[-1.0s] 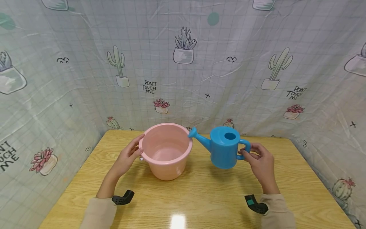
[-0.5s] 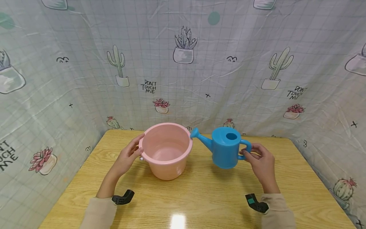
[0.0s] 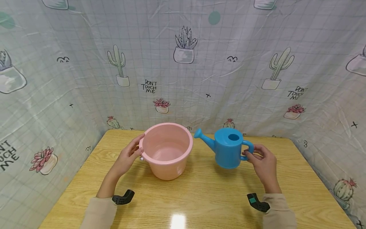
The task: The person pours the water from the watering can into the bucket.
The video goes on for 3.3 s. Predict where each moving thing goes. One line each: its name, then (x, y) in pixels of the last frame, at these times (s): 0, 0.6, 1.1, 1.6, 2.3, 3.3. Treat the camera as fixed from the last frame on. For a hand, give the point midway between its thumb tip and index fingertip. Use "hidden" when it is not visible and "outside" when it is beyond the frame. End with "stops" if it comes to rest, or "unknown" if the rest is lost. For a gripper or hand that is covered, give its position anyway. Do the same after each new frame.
blue plastic watering can: (228, 149) (226, 151) (224, 153) (221, 154) (223, 156) (222, 157)
right hand: (246, 149) (243, 152) (240, 155) (237, 155) (239, 160) (235, 163)

